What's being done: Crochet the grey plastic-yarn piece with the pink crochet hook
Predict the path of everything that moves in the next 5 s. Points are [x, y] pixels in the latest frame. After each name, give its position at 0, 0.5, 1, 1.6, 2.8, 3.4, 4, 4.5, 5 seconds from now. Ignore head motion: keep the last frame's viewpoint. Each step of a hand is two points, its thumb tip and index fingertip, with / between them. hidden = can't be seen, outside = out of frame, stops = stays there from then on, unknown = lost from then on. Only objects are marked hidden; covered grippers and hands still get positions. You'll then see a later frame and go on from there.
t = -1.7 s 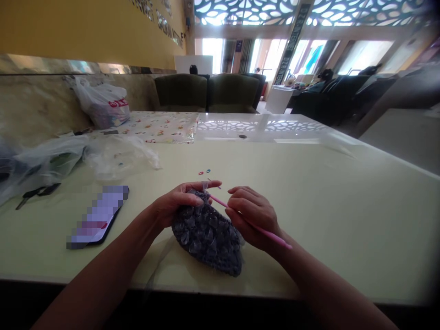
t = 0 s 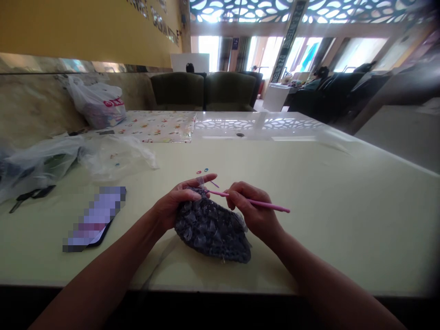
grey crochet piece: [212, 229] [208, 228] [223, 235] [221, 214] [213, 218] [216, 224] [224, 221] stops
pink crochet hook: [247, 201] [249, 208] [241, 212] [248, 204] [227, 220] [246, 215] [248, 198] stops
left hand: [201, 198]/[214, 176] [198, 196]/[213, 175] [221, 214]/[229, 198] [203, 177]/[212, 172] [215, 198]/[203, 167] [208, 197]/[212, 174] [216, 203]/[220, 181] [214, 198]/[214, 174] [212, 196]/[212, 172]
right hand: [230, 193]/[234, 208] [230, 199]/[233, 211] [221, 201]/[218, 202] [232, 193]/[226, 198] [218, 199]/[221, 210] [225, 205]/[219, 209] [229, 191]/[234, 204] [232, 192]/[236, 206] [233, 191]/[232, 205]

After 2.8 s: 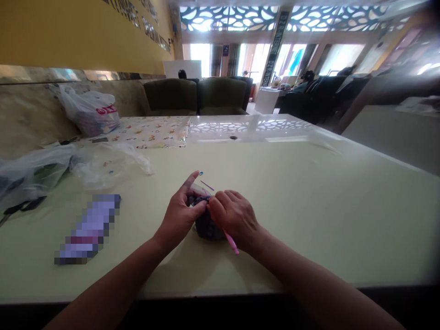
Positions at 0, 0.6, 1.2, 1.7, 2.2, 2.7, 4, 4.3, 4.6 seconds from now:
grey crochet piece: [208, 221] [211, 227] [218, 224] [215, 222] [215, 223] [208, 223] [216, 226] [220, 222] [211, 229]
pink crochet hook: [221, 223] [239, 217] [240, 200] [242, 203] [243, 202] [231, 221] [237, 201] [242, 200] [231, 213]
left hand: [209, 201]/[197, 171] [202, 201]/[206, 177] [209, 206]/[213, 185] [207, 201]/[207, 178] [206, 199]/[205, 175] [206, 201]/[192, 166] [206, 202]/[207, 176] [211, 200]/[215, 187] [212, 201]/[204, 175]
right hand: [212, 202]/[215, 213] [219, 207]/[213, 211] [222, 194]/[227, 206] [225, 194]/[229, 208] [226, 193]/[226, 207] [214, 204]/[218, 215] [221, 198]/[223, 207] [225, 192]/[228, 203] [215, 205]/[216, 211]

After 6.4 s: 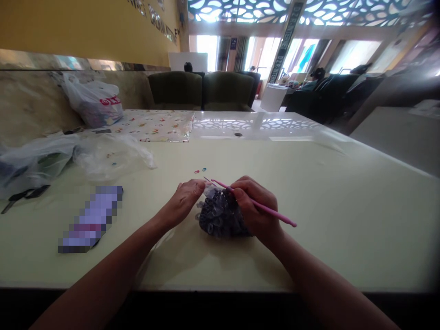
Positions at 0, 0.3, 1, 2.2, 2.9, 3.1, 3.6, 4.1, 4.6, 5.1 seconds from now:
grey crochet piece: [221, 214] [223, 220] [212, 214] [220, 225] [217, 230] [213, 228] [207, 227] [218, 236] [221, 228] [216, 223]
pink crochet hook: [254, 203] [250, 203] [245, 210] [244, 210] [235, 214] [226, 216] [244, 216] [240, 215] [248, 211] [252, 209]
left hand: [206, 182]/[217, 185] [212, 198]/[214, 173] [206, 194]/[205, 166] [214, 202]/[216, 193] [219, 203]/[211, 174] [217, 198]/[215, 178] [199, 195]/[212, 177] [221, 208]/[228, 191] [205, 181]/[215, 173] [206, 206]/[216, 174]
right hand: [235, 189]/[230, 198] [231, 192]/[225, 199] [226, 200]/[218, 206] [225, 197]/[229, 208] [215, 202]/[219, 211] [220, 198]/[219, 206] [226, 204]/[226, 214] [221, 202]/[213, 198] [229, 197]/[222, 201] [232, 200]/[223, 206]

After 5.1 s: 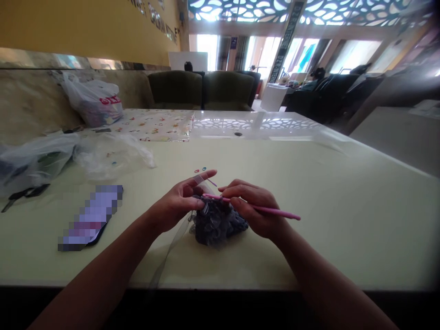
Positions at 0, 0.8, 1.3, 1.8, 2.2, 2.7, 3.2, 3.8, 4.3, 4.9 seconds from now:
grey crochet piece: [216, 221] [212, 219] [210, 217] [221, 221] [220, 226] [213, 226] [205, 224] [219, 228] [216, 214] [207, 201]
pink crochet hook: [252, 207] [228, 218] [246, 207] [248, 208] [239, 211] [230, 219] [248, 209] [247, 211] [254, 204] [251, 204]
left hand: [206, 205]/[216, 173] [214, 197]/[209, 171] [201, 192]/[209, 169] [215, 200]/[222, 189] [218, 199]/[211, 169] [221, 201]/[219, 178] [199, 194]/[211, 173] [208, 183]/[226, 190] [210, 203]/[218, 178] [203, 196]/[212, 173]
right hand: [232, 199]/[223, 204] [218, 199]/[220, 209] [227, 198]/[224, 207] [228, 195]/[229, 202] [221, 202]/[219, 206] [220, 200]/[219, 206] [230, 198]/[232, 209] [228, 198]/[219, 195] [233, 195]/[225, 197] [232, 197]/[220, 202]

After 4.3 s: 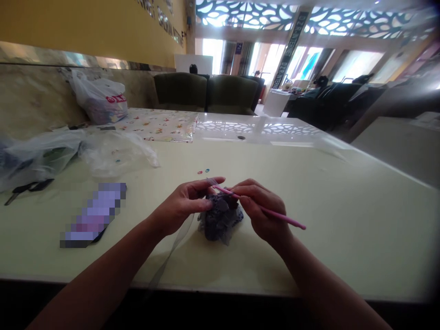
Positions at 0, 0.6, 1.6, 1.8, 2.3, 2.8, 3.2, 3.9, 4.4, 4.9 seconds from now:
grey crochet piece: [221, 216] [212, 202] [204, 187] [212, 198] [209, 197] [216, 216] [211, 212] [233, 216] [220, 224] [214, 246]
pink crochet hook: [260, 207] [257, 207] [237, 219] [242, 222] [231, 221] [251, 219] [259, 201] [259, 196] [242, 214] [246, 228]
left hand: [215, 204]/[224, 180] [208, 198]/[217, 175] [214, 199]/[221, 174] [209, 188]/[217, 181] [221, 201]/[215, 173] [213, 200]/[220, 176] [211, 198]/[219, 180] [214, 186]/[219, 180] [224, 205]/[214, 169] [219, 213]/[227, 174]
right hand: [239, 197]/[230, 199] [237, 199]/[225, 204] [224, 201]/[222, 207] [225, 200]/[224, 208] [223, 201]/[224, 211] [229, 206]/[227, 209] [240, 194]/[237, 207] [242, 184]/[241, 196] [224, 199]/[223, 207] [230, 212]/[229, 216]

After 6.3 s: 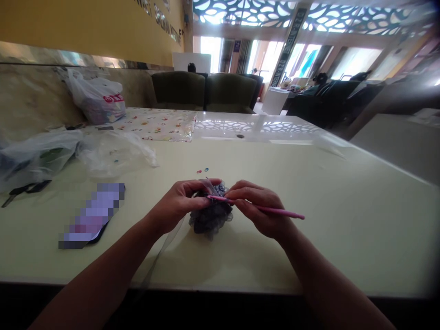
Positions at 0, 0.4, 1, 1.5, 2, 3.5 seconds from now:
grey crochet piece: [211, 212] [212, 203] [217, 224] [210, 214] [223, 218] [211, 224]
pink crochet hook: [256, 207] [253, 210] [238, 227] [257, 205] [247, 202] [234, 219]
left hand: [212, 201]/[217, 195] [210, 197]/[214, 193] [222, 209]/[228, 187] [209, 197]/[217, 177] [222, 205]/[225, 180] [221, 200]/[212, 169]
right hand: [235, 202]/[226, 206] [231, 202]/[224, 207] [221, 212]/[225, 219] [237, 200]/[233, 208] [228, 195]/[228, 204] [222, 199]/[226, 211]

